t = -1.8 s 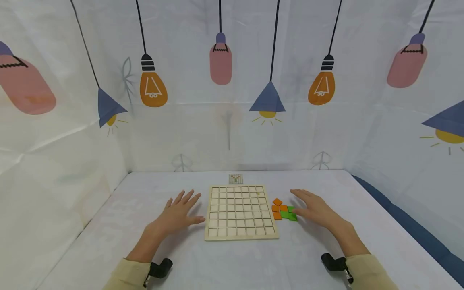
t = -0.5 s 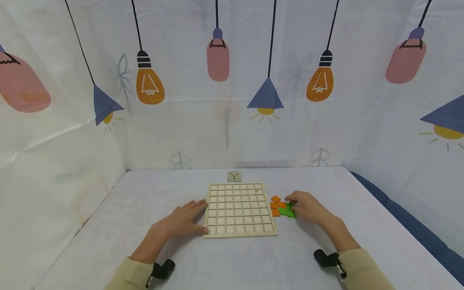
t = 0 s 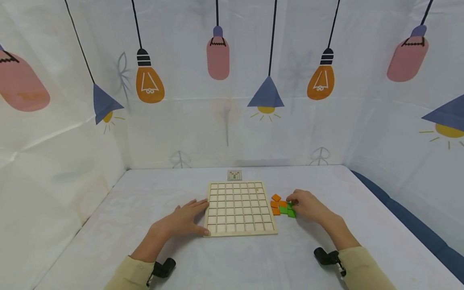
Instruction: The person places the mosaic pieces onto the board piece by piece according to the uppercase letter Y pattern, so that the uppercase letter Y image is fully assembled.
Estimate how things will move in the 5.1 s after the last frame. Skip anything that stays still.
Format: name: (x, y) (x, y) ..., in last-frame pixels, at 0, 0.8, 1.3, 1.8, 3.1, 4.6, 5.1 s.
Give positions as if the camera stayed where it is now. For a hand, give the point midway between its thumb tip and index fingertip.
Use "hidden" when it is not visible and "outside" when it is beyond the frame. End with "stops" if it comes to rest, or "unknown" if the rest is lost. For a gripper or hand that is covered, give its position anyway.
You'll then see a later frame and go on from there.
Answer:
green square mosaic tile: (290, 205) (292, 207) (292, 206) (287, 205) (272, 202) (248, 213) (243, 214)
right hand: (291, 208) (295, 212) (295, 211) (291, 209) (273, 207) (248, 218) (244, 219)

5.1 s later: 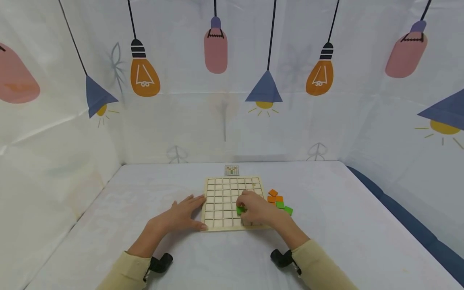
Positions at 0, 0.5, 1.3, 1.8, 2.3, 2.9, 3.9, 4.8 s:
right hand: (241, 215) (239, 217) (237, 217) (237, 217) (237, 216) (236, 214) (245, 208) (260, 207)

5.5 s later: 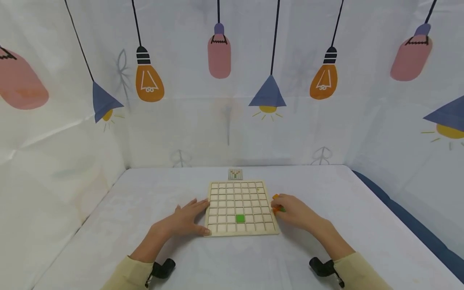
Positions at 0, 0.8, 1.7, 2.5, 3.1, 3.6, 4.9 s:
green square mosaic tile: (292, 215) (292, 215) (292, 215) (293, 215) (292, 215) (292, 215) (280, 210)
right hand: (276, 215) (291, 219) (293, 220) (295, 222) (294, 223) (295, 223) (281, 214)

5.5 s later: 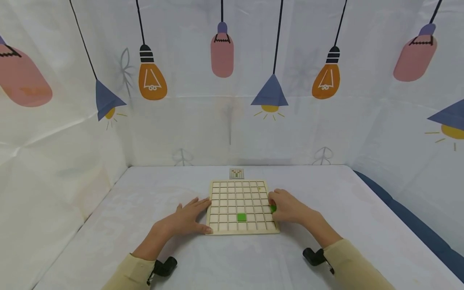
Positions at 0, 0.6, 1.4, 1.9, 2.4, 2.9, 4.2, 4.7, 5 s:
green square mosaic tile: (273, 208) (264, 207) (252, 206) (248, 206) (243, 207) stops
right hand: (275, 213) (265, 212) (254, 212) (249, 212) (243, 212) stops

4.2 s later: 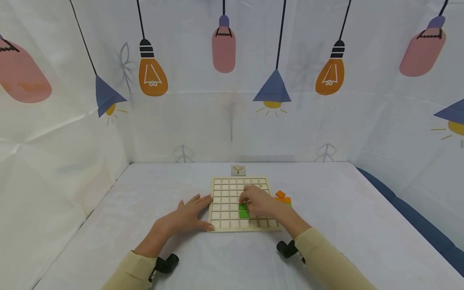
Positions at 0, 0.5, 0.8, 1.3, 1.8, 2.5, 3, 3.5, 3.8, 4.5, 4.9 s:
right hand: (246, 206) (244, 208) (243, 209) (245, 207) (253, 203) (264, 201) (274, 202) (282, 203) (285, 204) (288, 210) (289, 210)

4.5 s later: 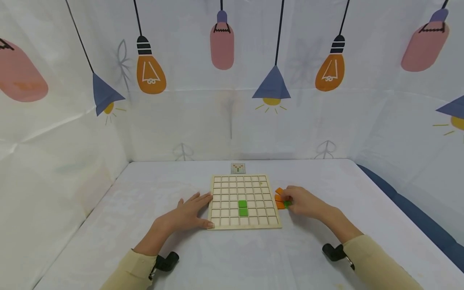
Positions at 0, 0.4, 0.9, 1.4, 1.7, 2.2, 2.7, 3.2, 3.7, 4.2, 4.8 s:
green square mosaic tile: (287, 204) (287, 204) (287, 204) (286, 203) (286, 201) (281, 198) (277, 197) (266, 196) (258, 194) (248, 194) (241, 196)
right hand: (288, 208) (289, 208) (289, 209) (288, 209) (288, 207) (282, 204) (278, 201) (267, 200) (257, 198) (248, 199) (241, 200)

